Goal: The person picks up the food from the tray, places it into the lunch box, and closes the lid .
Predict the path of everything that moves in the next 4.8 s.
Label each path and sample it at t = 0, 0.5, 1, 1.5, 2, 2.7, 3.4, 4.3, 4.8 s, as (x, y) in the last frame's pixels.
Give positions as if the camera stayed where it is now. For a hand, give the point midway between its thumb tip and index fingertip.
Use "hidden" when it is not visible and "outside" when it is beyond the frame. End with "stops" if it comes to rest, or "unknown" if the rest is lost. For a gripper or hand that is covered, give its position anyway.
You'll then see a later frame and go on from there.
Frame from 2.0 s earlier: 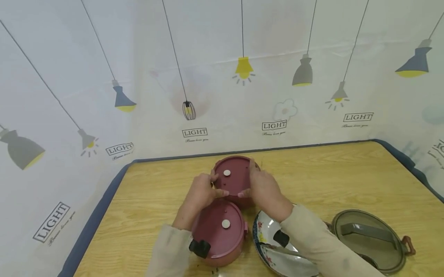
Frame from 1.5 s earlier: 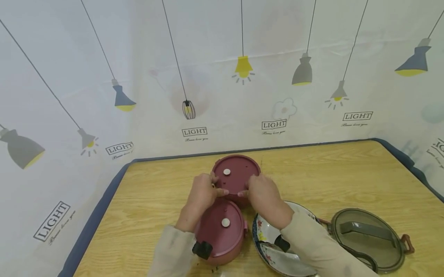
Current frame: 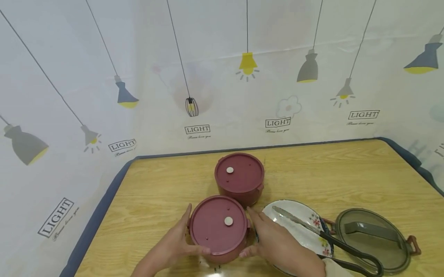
pink round lunch box tier with lid: (219, 228) (219, 227) (217, 230) (215, 228) (220, 194) (233, 165) (240, 161) (239, 164) (238, 165)
left hand: (202, 219) (206, 224) (203, 226) (198, 221) (200, 185) (219, 145) (227, 139) (227, 142) (222, 146)
right hand: (241, 226) (240, 228) (236, 231) (232, 229) (239, 198) (245, 170) (250, 163) (248, 167) (254, 175)

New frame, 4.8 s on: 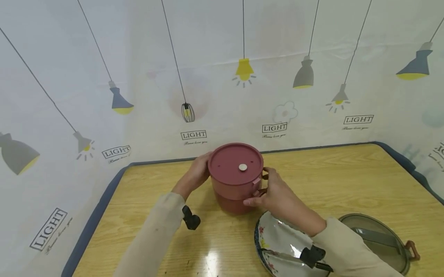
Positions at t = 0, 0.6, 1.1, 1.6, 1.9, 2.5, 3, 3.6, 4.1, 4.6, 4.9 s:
left hand: (219, 151) (216, 153) (217, 161) (217, 163) (218, 162) (215, 163) (212, 167) (216, 157) (216, 156) (214, 160) (213, 165)
right hand: (252, 180) (256, 196) (254, 196) (255, 198) (255, 196) (253, 176) (255, 177) (258, 177) (261, 175) (261, 178) (263, 178)

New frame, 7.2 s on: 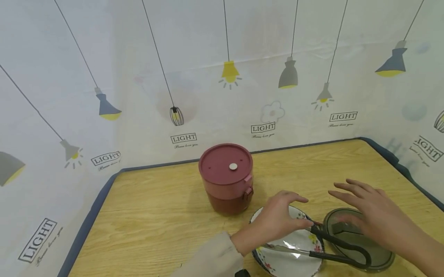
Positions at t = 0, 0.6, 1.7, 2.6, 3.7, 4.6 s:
smoky transparent lid with handle: (354, 239) (354, 239) (353, 234) (355, 229) (341, 198) (311, 196)
left hand: (307, 208) (331, 217) (349, 223) (348, 217) (334, 191) (310, 182)
right hand: (329, 205) (348, 216) (365, 228) (370, 221) (356, 193) (334, 190)

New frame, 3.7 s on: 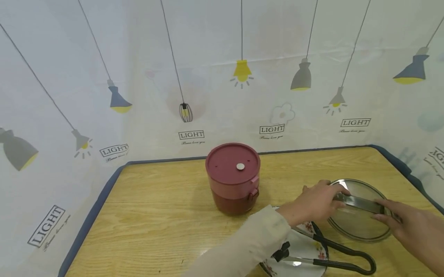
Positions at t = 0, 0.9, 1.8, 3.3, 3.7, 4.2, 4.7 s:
smoky transparent lid with handle: (358, 209) (334, 203) (305, 190) (248, 162) (239, 158) (233, 157) (231, 158)
left hand: (343, 197) (320, 188) (292, 170) (241, 145) (235, 142) (231, 140) (229, 141)
right hand: (366, 202) (343, 197) (318, 188) (257, 159) (247, 157) (241, 154) (237, 155)

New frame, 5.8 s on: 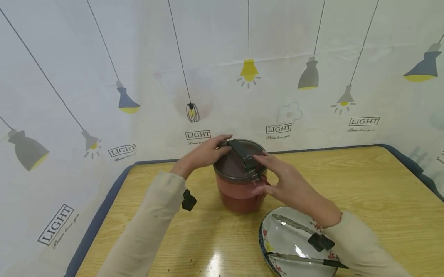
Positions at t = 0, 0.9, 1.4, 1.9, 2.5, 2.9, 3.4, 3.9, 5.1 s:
left hand: (233, 141) (229, 143) (228, 145) stops
right hand: (253, 172) (256, 174) (257, 173) (257, 173) (260, 173) (261, 178) (261, 180) (261, 177) (258, 169)

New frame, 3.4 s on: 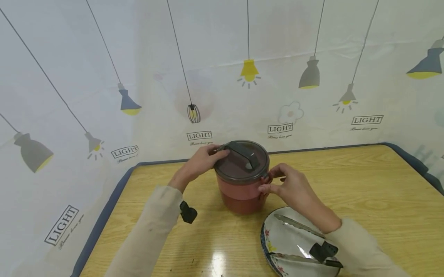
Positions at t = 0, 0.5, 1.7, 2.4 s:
right hand: (263, 180) (262, 177) (259, 169) unknown

